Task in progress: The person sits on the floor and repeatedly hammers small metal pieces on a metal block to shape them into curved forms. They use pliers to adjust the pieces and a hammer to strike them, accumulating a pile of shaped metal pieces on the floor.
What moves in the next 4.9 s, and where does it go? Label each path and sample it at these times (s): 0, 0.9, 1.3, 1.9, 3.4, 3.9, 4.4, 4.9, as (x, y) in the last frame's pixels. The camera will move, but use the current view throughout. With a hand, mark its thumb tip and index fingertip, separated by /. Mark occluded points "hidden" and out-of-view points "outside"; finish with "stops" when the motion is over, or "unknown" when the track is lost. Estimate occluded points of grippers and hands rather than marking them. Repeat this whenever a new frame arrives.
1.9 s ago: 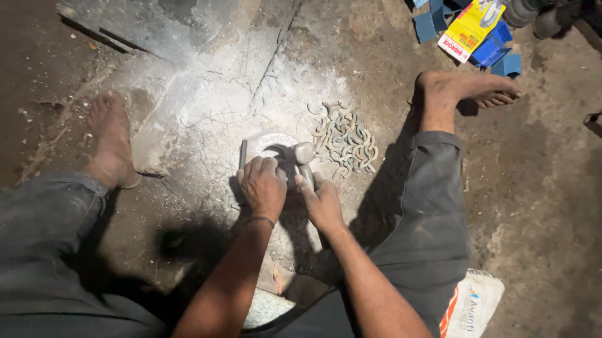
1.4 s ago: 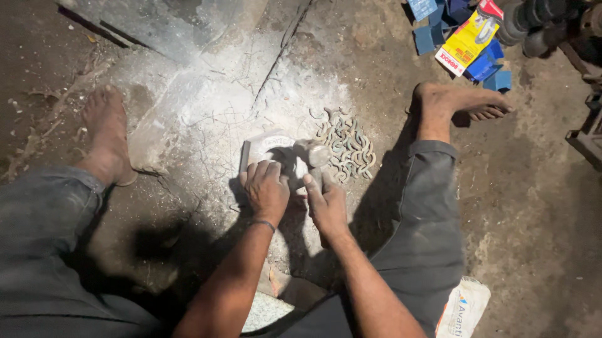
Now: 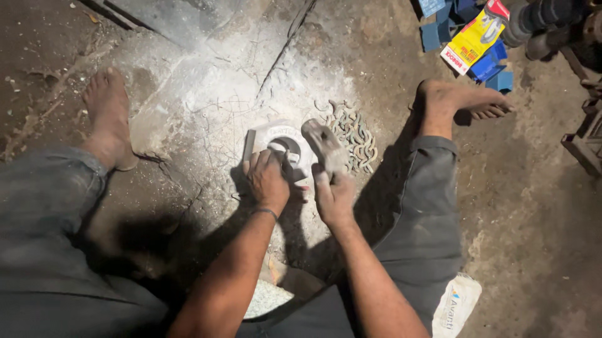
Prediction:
steel hammer with metal handle: (326, 160) (320, 167) (322, 163) (305, 168) (327, 164) (322, 163) (300, 170) (303, 165)
left hand: (278, 170)/(277, 160) (279, 168)/(281, 165) (284, 168)/(282, 168) (285, 168)/(280, 162) (273, 150)/(273, 145) (286, 165)/(285, 163) (283, 166)/(281, 140) (287, 165)/(281, 161)
right hand: (312, 170)/(313, 174) (305, 172)/(309, 179) (310, 170)/(311, 177) (297, 174)/(308, 183) (318, 162)/(311, 177) (313, 166)/(309, 182) (295, 179)/(303, 182) (294, 175)/(301, 177)

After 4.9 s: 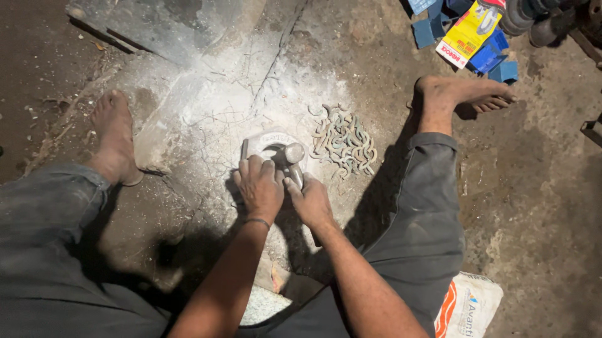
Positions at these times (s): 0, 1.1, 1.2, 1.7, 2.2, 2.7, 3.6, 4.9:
steel hammer with metal handle: (295, 170) (300, 165) (312, 156) (328, 166) (330, 168) (321, 170) (317, 193) hidden
small curved copper-coloured metal piece: hidden hidden hidden (275, 167) (273, 162) (255, 149) (258, 151) hidden
left hand: (279, 171)/(273, 167) (276, 167)/(272, 172) (276, 170)/(272, 172) (276, 167)/(272, 168) (273, 164)/(272, 161) (257, 148)/(247, 153) (259, 150)/(250, 148) (236, 145)/(245, 145)
right hand: (286, 180)/(294, 182) (296, 174)/(302, 179) (302, 173)/(303, 175) (312, 169)/(311, 182) (304, 171)/(304, 180) (294, 173)/(298, 175) (301, 198)/(315, 199) (368, 161)/(364, 142)

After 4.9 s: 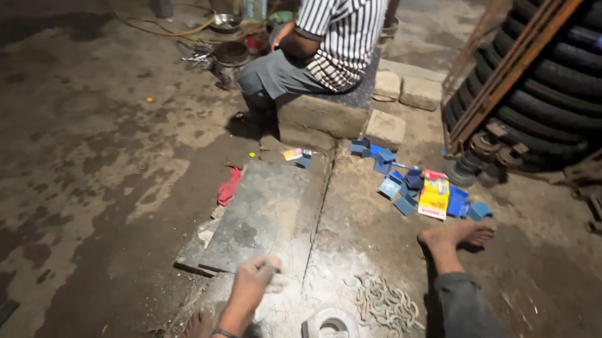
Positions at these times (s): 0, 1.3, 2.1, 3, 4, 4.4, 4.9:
red-handled pliers: hidden (324, 293) (290, 299) (318, 298) (317, 284) (307, 295) (296, 294)
small curved copper-coloured metal piece: hidden (300, 251) (284, 251) (288, 240) (293, 242) (289, 245) (279, 242)
left hand: (275, 266)/(280, 267) (297, 257)/(300, 253) (280, 230)/(285, 235) (282, 240)/(292, 245) (297, 244)/(300, 256) (304, 245)/(311, 242) (291, 234)/(297, 243)
right hand: (348, 254)/(346, 247) (327, 314)/(327, 304) (290, 318)/(285, 333) (314, 328)/(311, 323) (313, 310)/(321, 314) (323, 306)/(318, 323) (301, 308)/(294, 326)

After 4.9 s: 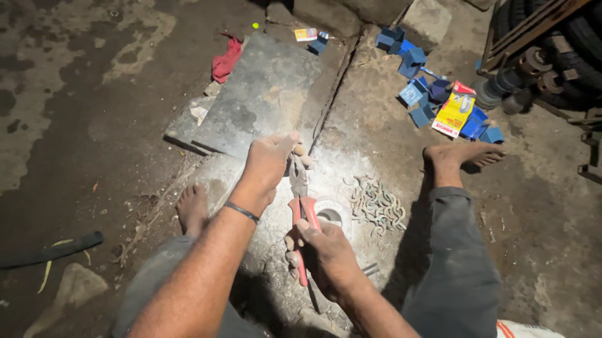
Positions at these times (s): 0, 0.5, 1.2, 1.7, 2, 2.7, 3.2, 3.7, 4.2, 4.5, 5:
steel hammer with metal handle: (361, 274) (361, 274) (361, 274) (331, 253) (308, 203) (305, 203) (359, 192) (349, 217) (290, 164) (275, 173) (299, 135)
red-handled pliers: (302, 208) (301, 240) (322, 261) (317, 238) stops
small curved copper-coloured metal piece: (295, 150) (278, 140) (291, 177) (297, 194) (300, 202) (296, 205) (296, 205) (296, 205) (296, 205) (295, 203) (294, 199)
left hand: (294, 138)/(300, 149) (273, 133)/(282, 140) (285, 154)/(285, 156) (305, 210)/(302, 206) (291, 218)/(297, 215) (272, 199)/(274, 190) (275, 197)/(277, 191) (277, 200)/(281, 190) (277, 201)/(282, 191) (282, 203)/(284, 195) (289, 210)/(294, 206)
right hand: (305, 222)/(296, 238) (302, 268)/(307, 286) (334, 275)/(338, 272) (336, 288)/(337, 284) (322, 277)/(328, 271) (343, 242)/(344, 237) (376, 224)/(372, 232) (352, 246)/(341, 238) (342, 236)/(336, 241) (311, 236)/(317, 245) (340, 234)/(339, 253)

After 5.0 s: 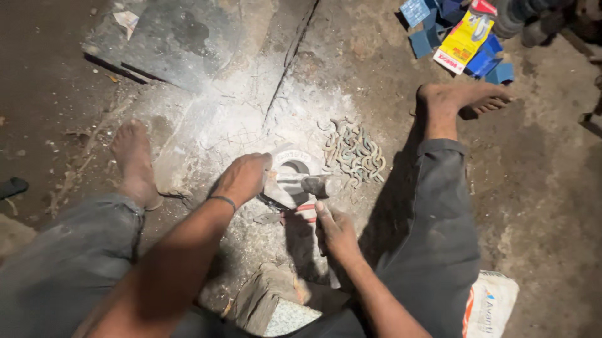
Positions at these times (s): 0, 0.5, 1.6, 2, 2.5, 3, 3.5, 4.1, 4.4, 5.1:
steel hammer with metal handle: (320, 203) (340, 228) (340, 178) (308, 184) (324, 182) (325, 179) (334, 177) (322, 192) (321, 189) (323, 186)
small curved copper-coloured metal piece: (271, 174) hidden (300, 184) (302, 193) (301, 192) (300, 191) (299, 189) (338, 181) (339, 182) (318, 189)
left hand: (262, 169)/(267, 165) (267, 185)/(266, 177) (290, 184)/(288, 188) (293, 188)/(289, 186) (291, 185)/(288, 189) (287, 190)/(287, 188) (291, 189)/(288, 191) (299, 181)/(296, 169) (298, 179)/(297, 172) (294, 182)/(293, 176)
right hand: (320, 203)/(316, 223) (315, 207)/(314, 211) (336, 185)/(333, 203) (310, 187)/(309, 195) (321, 183)/(321, 193) (319, 189)/(316, 204) (336, 179)/(328, 202) (320, 191)/(312, 212) (320, 188)/(311, 209) (322, 185)/(314, 207)

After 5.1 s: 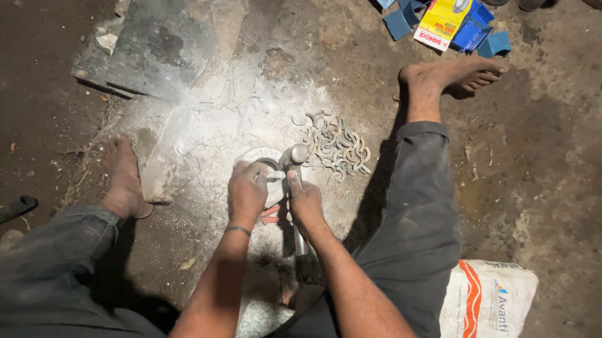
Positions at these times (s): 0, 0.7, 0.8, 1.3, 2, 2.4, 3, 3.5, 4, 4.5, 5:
steel hammer with metal handle: (295, 175) (295, 172) (292, 173) (281, 178) (288, 180) (296, 173) (300, 172) (314, 198) (286, 255) (295, 247) (295, 247)
small curved copper-coloured metal piece: (258, 175) hidden hidden hidden hidden hidden hidden hidden (264, 155) (287, 185) (277, 186)
left hand: (264, 173)/(264, 167) (268, 173)/(263, 172) (269, 175)/(264, 174) (269, 181)/(264, 173) (270, 181)/(267, 174) (272, 177)/(268, 174) (270, 181)/(269, 177) (263, 174)/(262, 172) (262, 164)/(265, 154) (284, 191)/(295, 161) (227, 132)/(218, 107)
right hand: (293, 174)/(288, 196) (291, 173)/(289, 196) (288, 174)/(291, 196) (278, 183)/(289, 195) (286, 182)/(294, 193) (294, 177)/(295, 192) (291, 183)/(293, 195) (303, 210)/(314, 207) (294, 248)/(295, 242) (292, 192)/(290, 188) (280, 193)/(285, 188)

